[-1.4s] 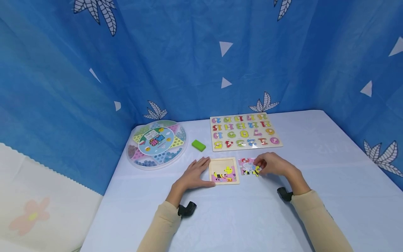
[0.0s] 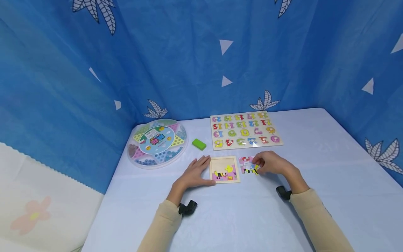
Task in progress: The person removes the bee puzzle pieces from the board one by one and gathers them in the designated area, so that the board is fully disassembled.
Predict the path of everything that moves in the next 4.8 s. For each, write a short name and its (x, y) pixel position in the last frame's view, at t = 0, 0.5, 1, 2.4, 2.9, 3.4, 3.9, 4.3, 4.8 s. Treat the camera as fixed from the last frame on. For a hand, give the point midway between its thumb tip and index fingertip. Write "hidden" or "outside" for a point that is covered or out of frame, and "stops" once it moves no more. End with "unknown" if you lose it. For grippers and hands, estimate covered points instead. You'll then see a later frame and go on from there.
yellow bee face puzzle piece: (230, 169) (230, 169) (230, 169) (230, 168) (230, 169) (230, 168) (231, 168) (236, 167) (245, 166)
right hand: (255, 170) (245, 170) (232, 171) (231, 172) (231, 171) (231, 171) (232, 170) (238, 169) (247, 168)

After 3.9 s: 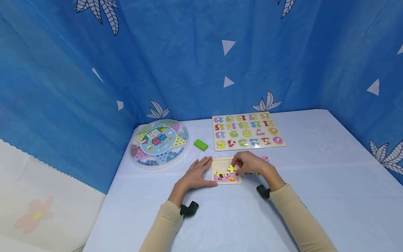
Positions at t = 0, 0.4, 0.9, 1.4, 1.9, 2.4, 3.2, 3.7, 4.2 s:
yellow bee face puzzle piece: (233, 169) (238, 168) (247, 167) (256, 169) (263, 168) stops
right hand: (234, 171) (240, 170) (249, 169) (257, 170) (266, 170) stops

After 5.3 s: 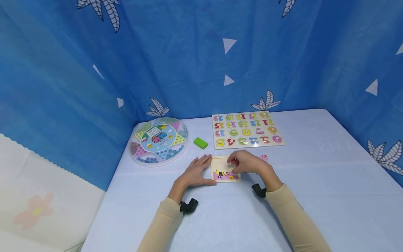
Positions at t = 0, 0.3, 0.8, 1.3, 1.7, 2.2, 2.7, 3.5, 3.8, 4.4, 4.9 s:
pink corner puzzle piece with bee tail: (217, 175) (217, 175) (217, 176) (217, 175) (217, 175) (217, 175) (223, 173) (246, 174) (249, 176) stops
right hand: (229, 170) (219, 176) (217, 178) (218, 178) (218, 178) (218, 177) (225, 174) (247, 177) (249, 179) stops

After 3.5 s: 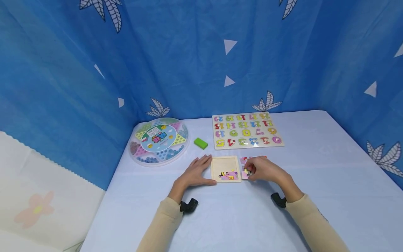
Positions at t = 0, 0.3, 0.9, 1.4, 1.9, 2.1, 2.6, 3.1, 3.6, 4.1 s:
right hand: (247, 177) (249, 179) (249, 181) (248, 181) (248, 180) (248, 180) (243, 178) (228, 178) stops

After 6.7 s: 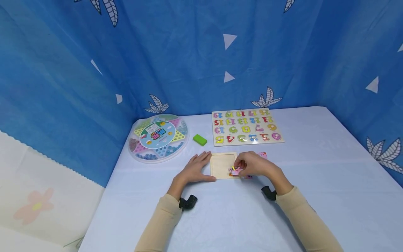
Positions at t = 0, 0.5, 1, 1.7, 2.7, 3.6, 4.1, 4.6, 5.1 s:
pink edge puzzle piece with bee belly: (235, 172) (248, 171) (257, 172) (259, 174) (257, 174) hidden hidden hidden hidden
right hand: (237, 173) (249, 174) (258, 175) (260, 178) (258, 178) (240, 173) (233, 173) stops

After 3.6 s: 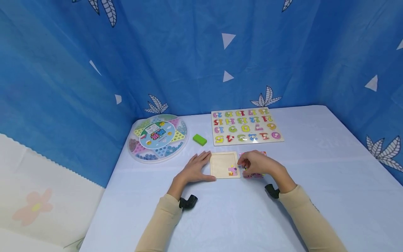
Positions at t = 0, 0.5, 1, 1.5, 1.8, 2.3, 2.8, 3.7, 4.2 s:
pink corner puzzle piece with honey pot: (232, 172) (232, 172) (232, 171) (232, 170) (234, 169) (244, 167) (258, 168) (268, 173) (267, 173)
right hand: (240, 172) (233, 173) (232, 173) (233, 173) (235, 172) (245, 170) (259, 170) (270, 177) (270, 177)

